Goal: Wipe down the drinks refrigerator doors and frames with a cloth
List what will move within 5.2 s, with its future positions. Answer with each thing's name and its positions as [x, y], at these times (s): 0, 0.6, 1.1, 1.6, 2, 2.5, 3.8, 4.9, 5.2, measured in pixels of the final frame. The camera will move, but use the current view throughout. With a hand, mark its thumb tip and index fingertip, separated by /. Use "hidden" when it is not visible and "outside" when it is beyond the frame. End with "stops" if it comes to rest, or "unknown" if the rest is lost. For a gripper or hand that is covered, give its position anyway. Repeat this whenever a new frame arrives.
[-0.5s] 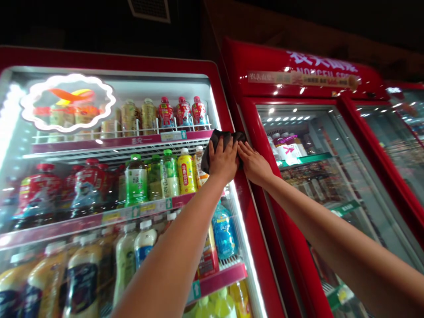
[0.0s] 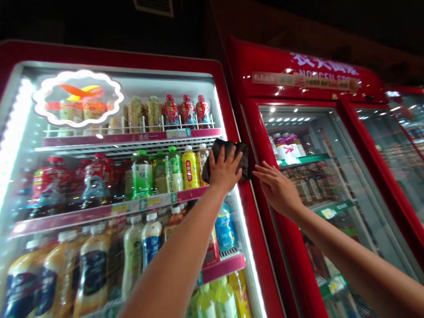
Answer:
dark gray cleaning cloth: [227, 160] [200, 162] [160, 165] [114, 170] [130, 193] [117, 207] outside outside outside
left hand: [240, 171]/[241, 156] [218, 170]/[216, 153] [180, 174]/[176, 156] [137, 177]/[134, 159] [143, 200]/[143, 178] [127, 214]/[131, 190] outside outside outside
right hand: [263, 182]/[249, 175] [252, 188]/[238, 178] [220, 207]/[206, 195] [181, 223]/[167, 211] [167, 231]/[152, 213] [161, 239]/[150, 219] [74, 269]/[34, 254] stops

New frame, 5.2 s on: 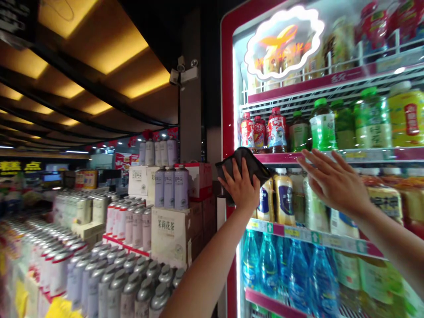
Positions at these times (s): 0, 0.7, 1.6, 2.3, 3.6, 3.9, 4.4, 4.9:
dark gray cleaning cloth: [242, 172] [239, 143] [275, 169] [298, 168] [369, 153] outside outside outside
left hand: [252, 178]/[243, 160] [252, 149]/[244, 131] [288, 177]/[291, 156] [312, 178]/[321, 157] [391, 166]/[397, 138] outside outside outside
right hand: [308, 176]/[299, 157] [307, 175]/[299, 156] [337, 172]/[320, 155] [414, 175]/[398, 157] outside outside outside unknown

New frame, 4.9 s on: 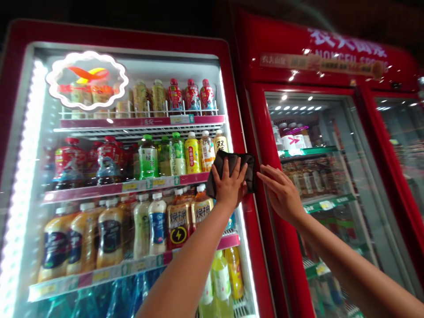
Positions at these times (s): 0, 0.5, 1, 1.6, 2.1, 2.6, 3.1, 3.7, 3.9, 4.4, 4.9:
dark gray cleaning cloth: [231, 173] [237, 163] [233, 192] [199, 189] [170, 202] [150, 212] [123, 225] [70, 267] [82, 262] [54, 272] outside
left hand: [246, 184]/[248, 165] [254, 171]/[252, 153] [250, 207]/[252, 187] [218, 199]/[214, 179] [191, 214]/[188, 192] [168, 226]/[166, 203] [140, 238]/[140, 213] [93, 268]/[89, 241] [100, 270]/[101, 242] [70, 282]/[71, 252] outside/[20, 290]
right hand: [269, 185]/[255, 172] [275, 184]/[262, 172] [270, 198]/[257, 186] [261, 207]/[246, 195] [233, 218]/[218, 207] [205, 235]/[188, 224] [172, 248]/[150, 238] [139, 263]/[116, 250] [140, 267]/[113, 255] [136, 274]/[111, 264] [139, 273]/[110, 266]

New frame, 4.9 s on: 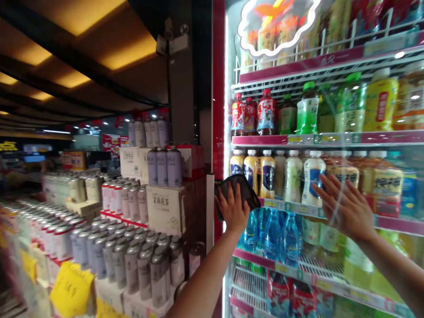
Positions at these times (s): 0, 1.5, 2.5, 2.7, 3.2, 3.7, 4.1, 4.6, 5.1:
dark gray cleaning cloth: [237, 194] [216, 201] [238, 199] [236, 191] [235, 196] [250, 211] [274, 208] [291, 181] [310, 175]
left hand: [244, 199]/[238, 182] [217, 213]/[226, 199] [250, 214]/[258, 200] [244, 202]/[244, 185] [245, 207]/[245, 193] [256, 219]/[268, 211] [283, 219]/[295, 209] [303, 193]/[305, 175] [321, 190]/[333, 170]
right hand: [320, 200]/[315, 187] [321, 202]/[316, 187] [321, 200]/[315, 186] [321, 200]/[314, 185] [321, 198]/[314, 184] [323, 197]/[314, 183] [325, 196]/[320, 180] [384, 234]/[369, 214] [418, 249]/[392, 227]

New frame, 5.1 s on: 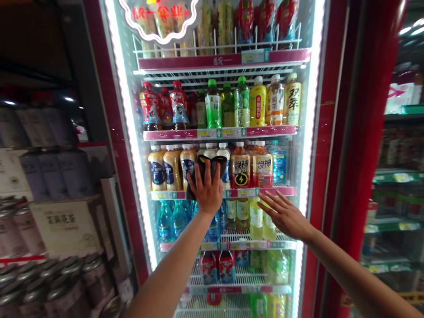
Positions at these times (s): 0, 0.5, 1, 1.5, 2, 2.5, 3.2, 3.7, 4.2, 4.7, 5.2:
dark gray cleaning cloth: [207, 173] [223, 168] [257, 198] [273, 214] [300, 218] [313, 219] [308, 233] [294, 235] [282, 239] [256, 236] [236, 232]
left hand: [219, 184]/[219, 168] [232, 185]/[241, 169] [258, 209]/[277, 203] [279, 220]/[299, 216] [308, 225]/[328, 223] [310, 231]/[332, 221] [254, 236]/[268, 224] [238, 233]/[251, 225] [237, 236]/[250, 227] [202, 243]/[212, 231] [199, 252]/[205, 231]
right hand: [271, 214]/[257, 203] [283, 214]/[269, 203] [306, 219]/[291, 210] [324, 225]/[310, 219] [353, 222]/[338, 211] [366, 239]/[355, 225] [300, 239]/[296, 227] [289, 242]/[279, 232] [278, 244]/[265, 237] [252, 245]/[240, 234] [233, 244]/[222, 232]

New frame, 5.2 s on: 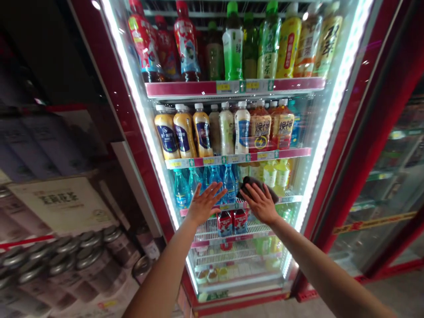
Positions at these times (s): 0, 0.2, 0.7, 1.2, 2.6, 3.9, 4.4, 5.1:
dark gray cleaning cloth: [256, 189] [272, 186] [263, 198] [242, 201] [138, 171] [189, 216] [205, 206] [231, 218]
left hand: [220, 211]/[227, 191] [219, 211]/[226, 192] [200, 215]/[211, 200] [163, 218]/[166, 202] [139, 226]/[127, 203] [162, 206]/[167, 193] [163, 204]/[168, 192] [169, 205]/[171, 191]
right hand: [252, 199]/[244, 190] [264, 198]/[254, 191] [257, 207]/[244, 204] [236, 211]/[221, 207] [135, 185]/[109, 175] [178, 230]/[166, 226] [202, 223]/[191, 215] [228, 228]/[227, 217]

